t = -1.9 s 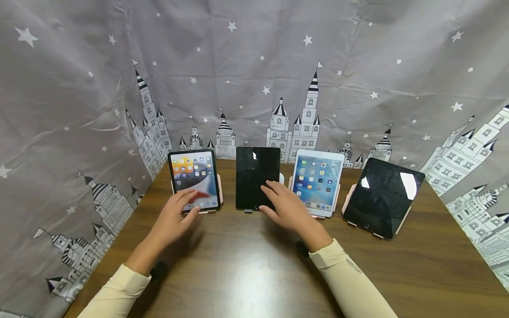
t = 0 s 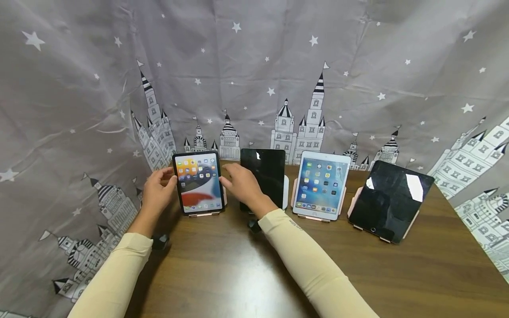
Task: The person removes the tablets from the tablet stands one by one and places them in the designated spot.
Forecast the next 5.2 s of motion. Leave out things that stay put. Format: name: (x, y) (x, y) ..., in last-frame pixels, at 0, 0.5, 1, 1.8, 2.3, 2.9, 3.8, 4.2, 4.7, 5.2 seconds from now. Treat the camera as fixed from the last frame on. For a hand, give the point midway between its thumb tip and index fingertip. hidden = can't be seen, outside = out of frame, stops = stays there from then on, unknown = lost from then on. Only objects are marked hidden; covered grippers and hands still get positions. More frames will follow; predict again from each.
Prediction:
black tablet with lit colorful screen: (198, 183) (198, 182) (199, 183) (198, 184) (197, 185) (198, 191) (198, 216) (197, 225) (198, 238) (199, 247)
left hand: (172, 172) (173, 169) (175, 170) (173, 171) (170, 173) (171, 176) (173, 195) (174, 205) (178, 217) (179, 226)
right hand: (221, 172) (222, 164) (218, 167) (218, 165) (218, 164) (221, 173) (222, 197) (223, 206) (225, 218) (227, 226)

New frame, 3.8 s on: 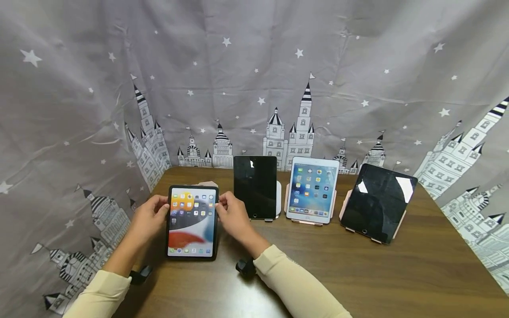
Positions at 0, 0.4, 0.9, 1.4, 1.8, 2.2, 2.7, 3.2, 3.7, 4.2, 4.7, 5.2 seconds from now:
black tablet with lit colorful screen: (192, 223) (192, 232) (192, 245) (193, 254) (194, 261) (195, 263) (194, 265) stops
left hand: (166, 203) (168, 212) (171, 224) (173, 234) (175, 239) (176, 243) stops
right hand: (216, 203) (217, 212) (219, 224) (221, 232) (222, 239) (223, 242) (223, 245) stops

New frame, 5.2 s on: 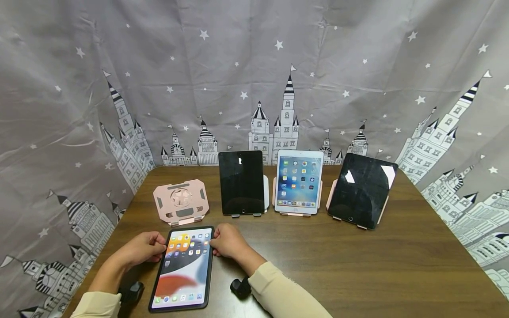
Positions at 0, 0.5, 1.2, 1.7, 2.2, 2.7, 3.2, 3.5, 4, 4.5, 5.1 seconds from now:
left hand: (163, 249) (164, 249) (165, 244) (183, 215) (204, 180) (214, 168) (218, 163) (219, 163) (218, 164) (218, 166) (219, 169)
right hand: (212, 244) (212, 245) (213, 243) (234, 215) (259, 182) (266, 169) (264, 162) stops

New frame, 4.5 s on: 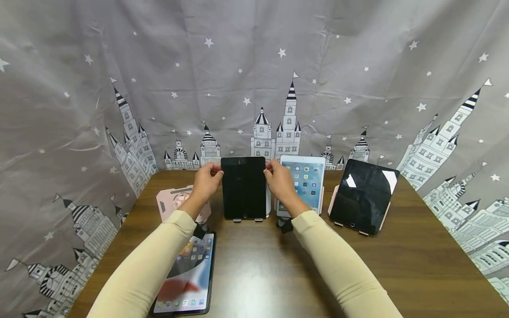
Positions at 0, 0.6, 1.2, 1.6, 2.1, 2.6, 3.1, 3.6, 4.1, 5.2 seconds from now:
black tablet with dark screen: (244, 187) (245, 189) (244, 217) (243, 229) (240, 245) (239, 256) (240, 263) stops
left hand: (221, 170) (222, 173) (220, 195) (218, 207) (215, 223) (215, 233) (216, 239) stops
right hand: (266, 169) (268, 169) (266, 192) (264, 203) (262, 219) (263, 229) (263, 237) stops

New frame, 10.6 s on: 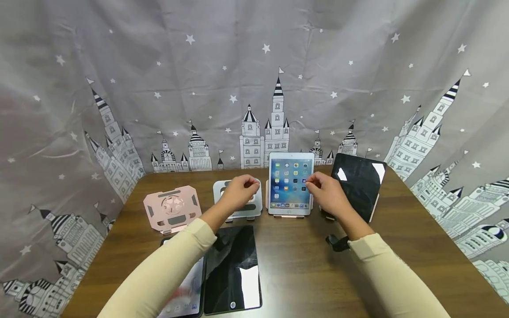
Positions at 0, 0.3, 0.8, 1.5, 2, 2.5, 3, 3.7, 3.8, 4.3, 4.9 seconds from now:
white tablet with lit blue screen: (290, 184) (290, 184) (290, 184) (291, 184) (291, 183) (290, 186) (289, 194) (285, 211) (286, 214) (283, 231) (283, 245)
left hand: (260, 187) (270, 170) (270, 165) (271, 167) (271, 166) (268, 167) (267, 175) (262, 190) (261, 193) (257, 210) (257, 223)
right hand: (308, 184) (320, 169) (317, 166) (315, 166) (316, 165) (315, 167) (315, 174) (309, 188) (309, 191) (304, 205) (304, 219)

